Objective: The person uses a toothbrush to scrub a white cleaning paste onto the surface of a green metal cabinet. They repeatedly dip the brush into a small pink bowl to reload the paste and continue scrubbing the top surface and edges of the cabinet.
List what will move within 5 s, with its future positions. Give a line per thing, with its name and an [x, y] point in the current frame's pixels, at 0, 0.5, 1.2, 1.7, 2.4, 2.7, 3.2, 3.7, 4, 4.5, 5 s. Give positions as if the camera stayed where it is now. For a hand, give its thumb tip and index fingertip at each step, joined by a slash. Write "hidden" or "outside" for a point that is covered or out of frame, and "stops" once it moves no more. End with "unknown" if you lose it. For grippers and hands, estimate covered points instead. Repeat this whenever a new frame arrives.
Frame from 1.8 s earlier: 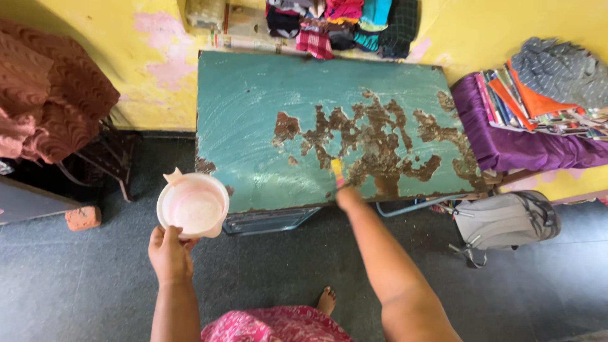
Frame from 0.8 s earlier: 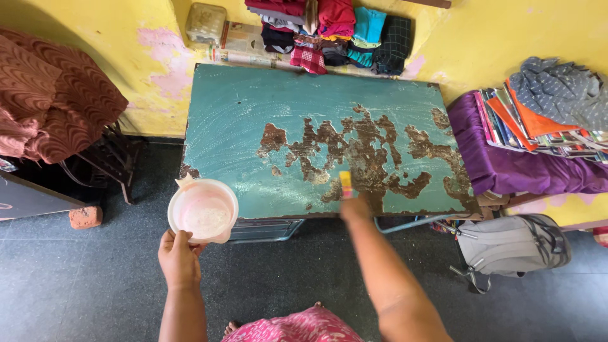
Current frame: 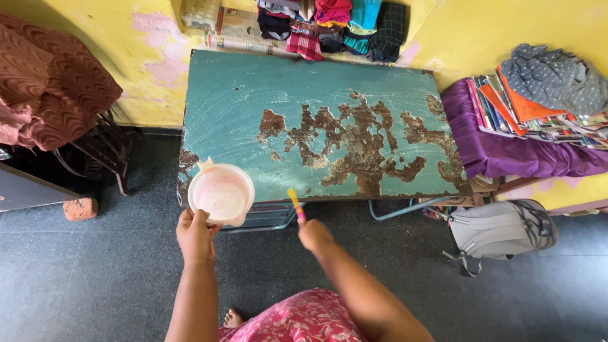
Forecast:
small pale pink plastic bowl: [220, 193] [197, 203] [194, 216] [197, 215] [144, 225] [137, 222] [136, 221] [122, 226] [115, 224] [135, 233] [145, 243]
yellow and pink toothbrush: [297, 206] [331, 201] [252, 201] [205, 226] [223, 185] [223, 176] [207, 181] [208, 198] [212, 206] [204, 188] [226, 178]
left hand: [203, 211]/[205, 209] [178, 220]/[179, 221] [173, 230]/[175, 233] [179, 227]/[177, 235] [126, 242]/[129, 245] [121, 239]/[125, 242] [119, 238]/[123, 239] [105, 246]/[110, 247] [100, 245]/[104, 246] [122, 257]/[126, 257] [134, 267]/[138, 267]
right hand: [301, 217]/[308, 230] [329, 212]/[335, 223] [264, 226]/[267, 216] [215, 225]/[217, 222] [239, 193]/[245, 197] [234, 192]/[239, 197] [218, 179]/[234, 192] [234, 205]/[215, 198] [230, 208]/[219, 204] [233, 192]/[209, 189] [238, 181]/[254, 196]

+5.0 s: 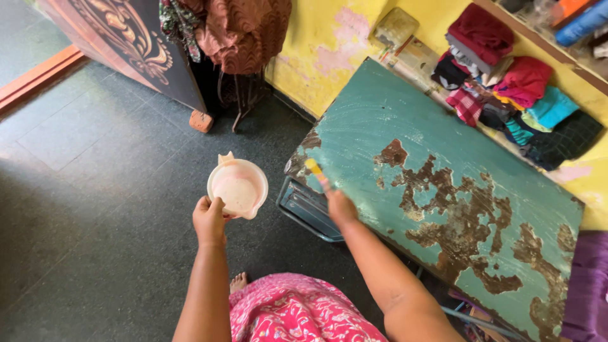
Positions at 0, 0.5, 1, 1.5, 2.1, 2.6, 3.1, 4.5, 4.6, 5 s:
small pale pink plastic bowl: [237, 187] [243, 187] [254, 176] [281, 177] [281, 177] [250, 172] [248, 169] [254, 168] [258, 171] [263, 171]
yellow and pink toothbrush: [319, 176] [299, 186] [359, 206] [306, 192] [358, 183] [362, 206] [340, 188] [383, 233] [350, 217] [354, 229]
left hand: [219, 200]/[222, 202] [224, 197]/[226, 200] [235, 181]/[237, 183] [263, 177]/[262, 182] [261, 178]/[262, 182] [230, 177]/[231, 179] [228, 175]/[228, 177] [235, 174]/[238, 175] [240, 175]/[242, 177] [245, 175]/[248, 175]
right hand: [327, 185]/[330, 205] [318, 211]/[305, 192] [354, 218]/[351, 224] [314, 200]/[315, 195] [366, 197]/[364, 195] [354, 221]/[355, 222] [340, 196]/[334, 211] [367, 249]/[386, 239] [340, 235]/[351, 226] [343, 252]/[359, 233]

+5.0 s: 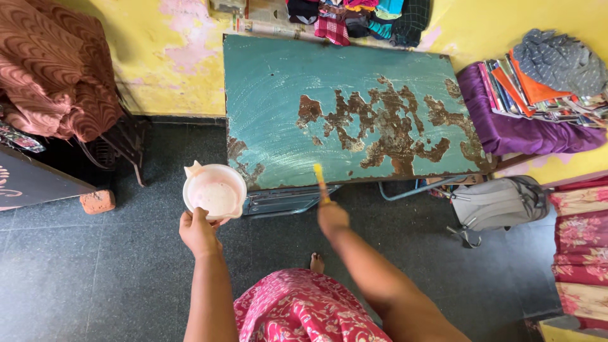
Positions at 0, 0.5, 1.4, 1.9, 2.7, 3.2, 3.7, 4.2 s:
small pale pink plastic bowl: [215, 192] [214, 193] [231, 184] [267, 163] [332, 156] [340, 154] [332, 174] [320, 183]
yellow and pink toothbrush: [322, 184] [293, 198] [398, 184] [379, 178] [410, 175] [405, 172] [407, 180] [383, 187]
left hand: [201, 207]/[203, 205] [201, 210]/[201, 209] [214, 203]/[215, 197] [251, 183]/[249, 177] [325, 175]/[321, 169] [332, 173]/[328, 165] [322, 192]/[319, 183] [307, 201]/[307, 193]
right hand: [327, 207]/[328, 184] [309, 223]/[302, 199] [389, 204]/[397, 184] [384, 206]/[386, 181] [411, 197]/[414, 179] [407, 196]/[410, 177] [403, 202]/[410, 186] [392, 210]/[391, 190]

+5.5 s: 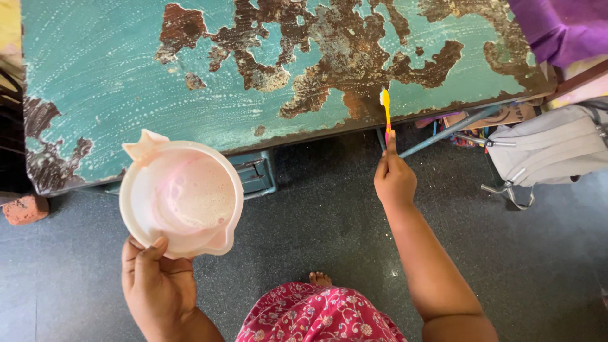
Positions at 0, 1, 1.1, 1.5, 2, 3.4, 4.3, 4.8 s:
small pale pink plastic bowl: [181, 199] [209, 228] [210, 226] [286, 216] [297, 209] [399, 161] [446, 160] [420, 169]
yellow and pink toothbrush: [388, 119] [310, 152] [358, 139] [312, 230] [371, 171] [450, 129] [516, 115] [501, 128]
left hand: [156, 244]/[151, 232] [188, 253]/[193, 252] [187, 250]/[192, 251] [261, 221]/[264, 224] [271, 216]/[272, 221] [378, 162]/[378, 165] [425, 158]/[423, 163] [400, 168]/[399, 172]
right hand: [385, 155]/[392, 132] [328, 188]/[318, 158] [365, 177]/[364, 142] [323, 234]/[322, 229] [397, 189]/[388, 172] [462, 150]/[460, 150] [495, 132]/[490, 127] [491, 128]/[488, 124]

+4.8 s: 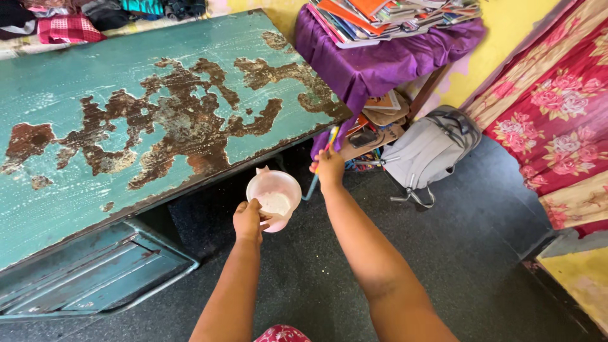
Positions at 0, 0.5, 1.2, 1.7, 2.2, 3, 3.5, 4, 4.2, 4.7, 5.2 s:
small pale pink plastic bowl: [274, 198] [294, 204] [268, 206] [263, 195] [260, 197] [252, 203] [244, 206] [231, 211] [225, 216] [215, 225] [205, 231]
yellow and pink toothbrush: [328, 147] [291, 219] [324, 162] [307, 154] [294, 155] [303, 154] [293, 159] [287, 158] [287, 162] [278, 162] [264, 168]
left hand: [257, 203]/[258, 206] [279, 207]/[276, 214] [251, 206]/[252, 209] [249, 198]/[248, 201] [249, 199]/[247, 204] [239, 204]/[238, 209] [232, 208]/[231, 213] [215, 214]/[215, 218] [206, 221]/[207, 224] [195, 234]/[195, 236] [186, 241]/[187, 243]
right hand: [320, 150]/[320, 147] [295, 224]/[298, 221] [321, 169]/[322, 164] [299, 161]/[307, 155] [287, 163]/[294, 154] [293, 159]/[295, 154] [283, 162]/[287, 157] [277, 162]/[283, 157] [278, 165]/[284, 161] [272, 164]/[270, 163] [258, 173]/[252, 175]

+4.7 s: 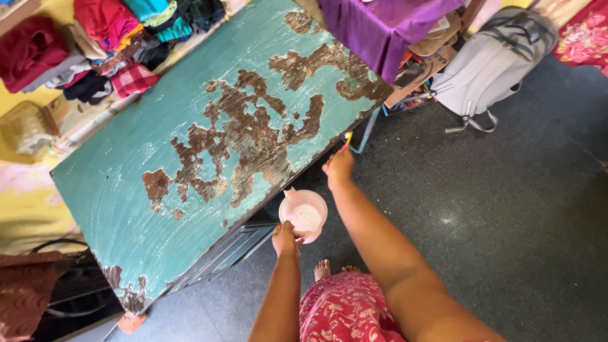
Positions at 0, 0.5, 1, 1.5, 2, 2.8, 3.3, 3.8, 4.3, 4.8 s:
small pale pink plastic bowl: [303, 214] [297, 221] [285, 228] [287, 238] [306, 225] [286, 236] [277, 252] [259, 271] [236, 308] [221, 324]
yellow and pink toothbrush: [346, 144] [334, 154] [319, 162] [294, 227] [311, 216] [292, 206] [281, 200] [247, 224] [220, 251] [196, 265]
left hand: [290, 225]/[290, 226] [285, 232]/[286, 233] [274, 240]/[276, 242] [273, 248]/[276, 251] [294, 234]/[296, 237] [276, 246]/[279, 249] [268, 263]/[271, 267] [251, 285]/[254, 286] [232, 325]/[234, 323] [218, 341]/[221, 339]
right hand: [340, 148]/[338, 148] [329, 160]/[324, 164] [312, 171]/[309, 170] [304, 231]/[302, 227] [322, 213]/[323, 212] [328, 145]/[328, 144] [285, 190]/[286, 186] [249, 215]/[254, 213] [222, 238]/[222, 233] [199, 256]/[199, 253]

